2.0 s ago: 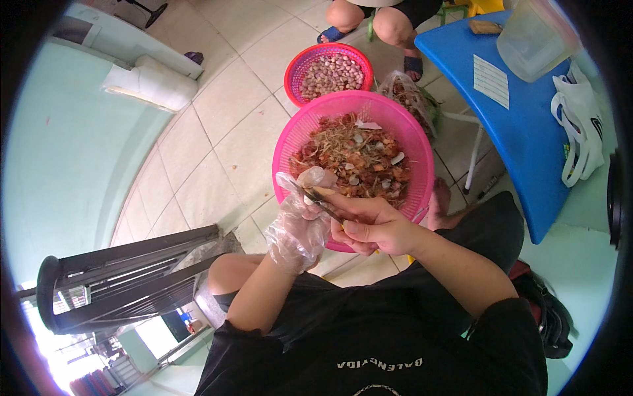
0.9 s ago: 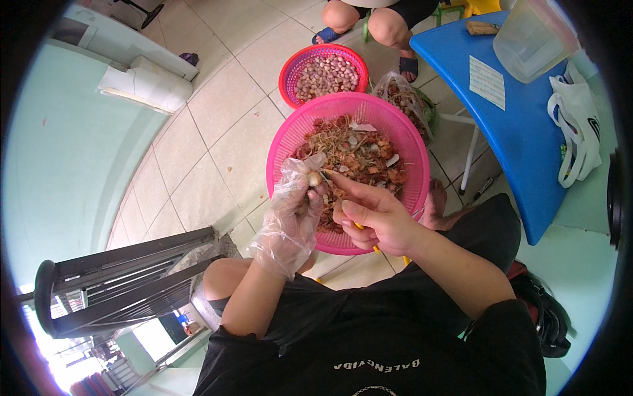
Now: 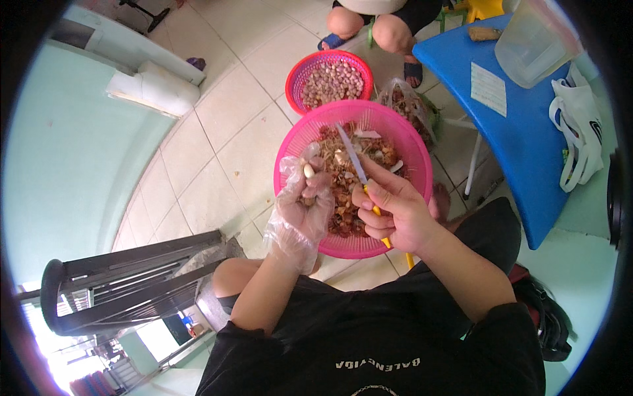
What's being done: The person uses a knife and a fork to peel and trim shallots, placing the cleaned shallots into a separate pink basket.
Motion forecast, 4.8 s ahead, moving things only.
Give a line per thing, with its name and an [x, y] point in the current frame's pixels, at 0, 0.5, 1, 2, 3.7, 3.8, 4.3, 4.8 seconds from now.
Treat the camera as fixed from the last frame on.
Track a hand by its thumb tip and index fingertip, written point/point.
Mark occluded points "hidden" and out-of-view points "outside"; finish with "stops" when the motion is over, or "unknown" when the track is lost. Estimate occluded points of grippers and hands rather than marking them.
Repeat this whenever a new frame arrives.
yellow-handled paring knife: [364, 183] [353, 168] [355, 170] [343, 182] [327, 220] [324, 221] [318, 216] [313, 212]
large brown-skinned shallot: [308, 200] [272, 141] [302, 158] [323, 180] [307, 193] [306, 195] [307, 191] [301, 187]
left hand: [296, 171]/[309, 151] [256, 126]/[274, 117] [286, 157]/[300, 139] [309, 162]/[320, 149] [282, 164]/[323, 166] [279, 166]/[318, 167] [279, 166]/[318, 160] [275, 170]/[314, 164]
right hand: [373, 184]/[352, 155] [360, 193]/[354, 147] [362, 188]/[356, 169] [352, 200]/[345, 159] [335, 233]/[325, 183] [334, 234]/[325, 179] [326, 231]/[319, 183] [323, 226]/[316, 175]

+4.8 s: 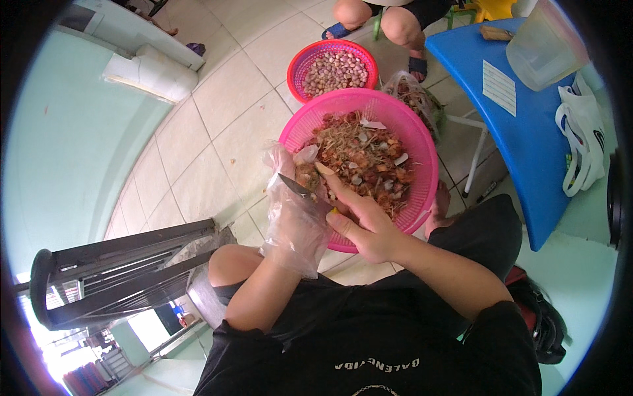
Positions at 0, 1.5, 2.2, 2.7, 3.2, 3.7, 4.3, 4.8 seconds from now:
yellow-handled paring knife: [318, 203] [317, 192] [313, 203] [309, 203] [317, 182] [326, 189] [319, 187] [326, 160]
large brown-skinned shallot: [307, 176] [308, 171] [305, 181] [303, 181] [321, 179] [316, 171] [318, 177] [330, 172]
left hand: [280, 157]/[321, 152] [289, 148]/[319, 152] [280, 156]/[313, 157] [278, 157]/[308, 158] [295, 164]/[317, 155] [303, 168]/[320, 148] [311, 168]/[322, 152] [318, 161]/[330, 152]
right hand: [329, 219]/[323, 164] [330, 209]/[322, 161] [329, 220]/[318, 165] [320, 220]/[314, 173] [323, 203]/[327, 164] [338, 202]/[326, 153] [328, 202]/[319, 162] [336, 179]/[326, 156]

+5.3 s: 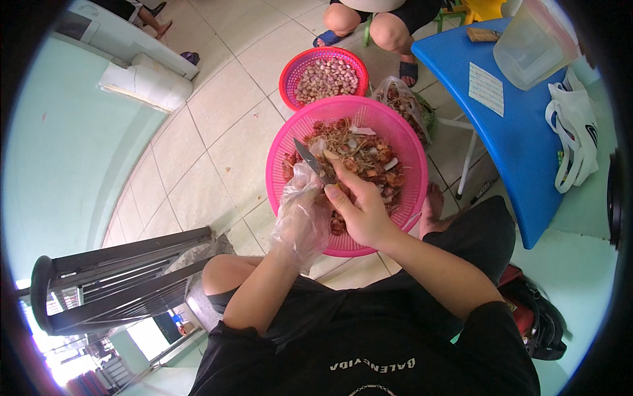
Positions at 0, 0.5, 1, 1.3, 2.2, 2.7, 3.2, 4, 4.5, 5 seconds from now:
yellow-handled paring knife: [322, 175] [326, 182] [325, 201] [312, 195] [311, 197] [317, 177] [330, 165] [343, 161] [360, 158] [343, 163]
large brown-skinned shallot: [324, 185] [330, 175] [320, 186] [312, 185] [310, 182] [315, 179] [328, 176] [341, 175] stops
left hand: [321, 177]/[328, 161] [315, 161]/[334, 161] [300, 161]/[331, 172] [288, 169]/[321, 173] [299, 165]/[320, 173] [291, 160]/[327, 163] [318, 161]/[341, 159] [342, 191]/[341, 168] [317, 151]/[319, 142] [345, 171]/[349, 167]
right hand: [328, 190]/[329, 156] [335, 198]/[333, 164] [333, 212]/[319, 171] [323, 212]/[312, 175] [323, 209]/[309, 174] [327, 190]/[313, 163] [337, 179]/[323, 159] [351, 177]/[339, 160] [364, 158]/[347, 153] [347, 178]/[334, 174]

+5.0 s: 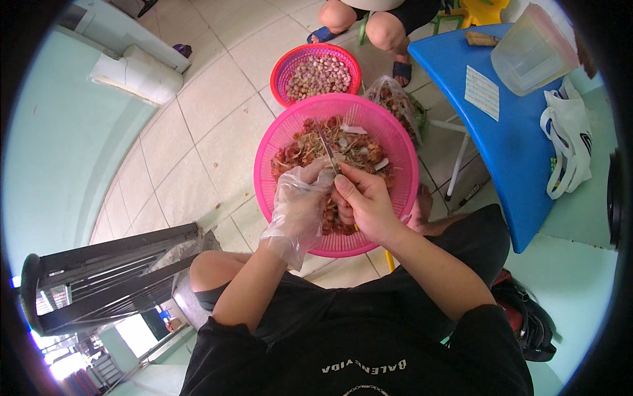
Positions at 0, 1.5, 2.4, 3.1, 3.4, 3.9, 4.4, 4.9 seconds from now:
yellow-handled paring knife: [333, 162] [333, 185] [313, 199] [307, 185] [309, 175] [315, 183] [311, 201] [306, 189]
large brown-skinned shallot: [328, 176] [311, 175] [310, 176] [306, 172] [313, 170] [308, 179] [302, 183] [309, 175]
left hand: [335, 171]/[339, 167] [299, 163]/[316, 149] [320, 185]/[321, 160] [293, 169]/[311, 159] [294, 168]/[315, 160] [286, 160]/[324, 153] [300, 181]/[312, 166] [297, 164]/[310, 164]
right hand: [337, 178]/[324, 174] [343, 209]/[338, 163] [328, 214]/[321, 164] [318, 204]/[312, 168] [316, 193]/[312, 171] [327, 184]/[311, 167] [326, 209]/[312, 160] [316, 203]/[310, 163]

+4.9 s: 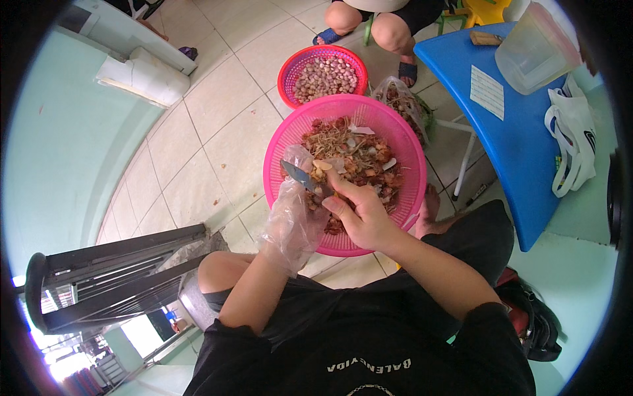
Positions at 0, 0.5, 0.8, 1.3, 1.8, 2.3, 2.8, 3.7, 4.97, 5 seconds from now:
yellow-handled paring knife: [316, 188] [319, 170] [320, 202] [320, 207] [316, 195] [319, 173] [322, 173] [361, 189] [338, 178] [339, 178]
large brown-skinned shallot: [318, 175] [321, 179] [316, 185] [318, 192] [316, 182] [320, 174] [323, 170] [318, 166] [331, 167] [332, 168]
left hand: [306, 164]/[320, 164] [311, 161]/[329, 158] [320, 189]/[326, 180] [306, 179]/[322, 183] [303, 174]/[321, 168] [308, 168]/[329, 162] [316, 167]/[337, 163] [305, 157]/[317, 153] [323, 167]/[322, 151] [324, 167]/[322, 152]
right hand: [326, 203]/[320, 163] [326, 189]/[323, 172] [336, 212]/[320, 169] [340, 214]/[317, 176] [327, 205]/[317, 173] [328, 188]/[329, 166] [328, 188]/[330, 168] [360, 168]/[359, 156] [347, 189]/[339, 164] [348, 189]/[338, 166]

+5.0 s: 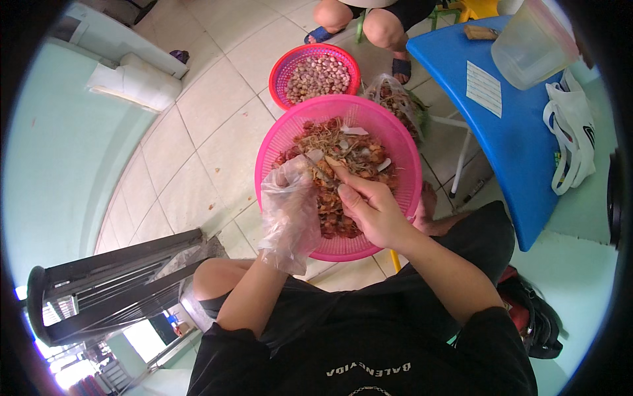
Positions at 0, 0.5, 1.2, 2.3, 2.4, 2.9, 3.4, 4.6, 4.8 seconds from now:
large brown-skinned shallot: [322, 172] [315, 175] [322, 173] [312, 172] [313, 172] [308, 174] [318, 161] stops
left hand: [314, 172]/[312, 156] [304, 170]/[313, 159] [312, 175]/[315, 160] [298, 170]/[298, 164] [300, 173]/[296, 156] [295, 170]/[303, 156] [311, 165]/[311, 146] [309, 166]/[313, 152] [311, 170]/[313, 156]
right hand: [340, 194]/[329, 170] [344, 182]/[326, 171] [340, 182]/[329, 164] [335, 193]/[321, 163] [333, 194]/[319, 165] [344, 180]/[326, 160] [334, 194]/[326, 160] stops

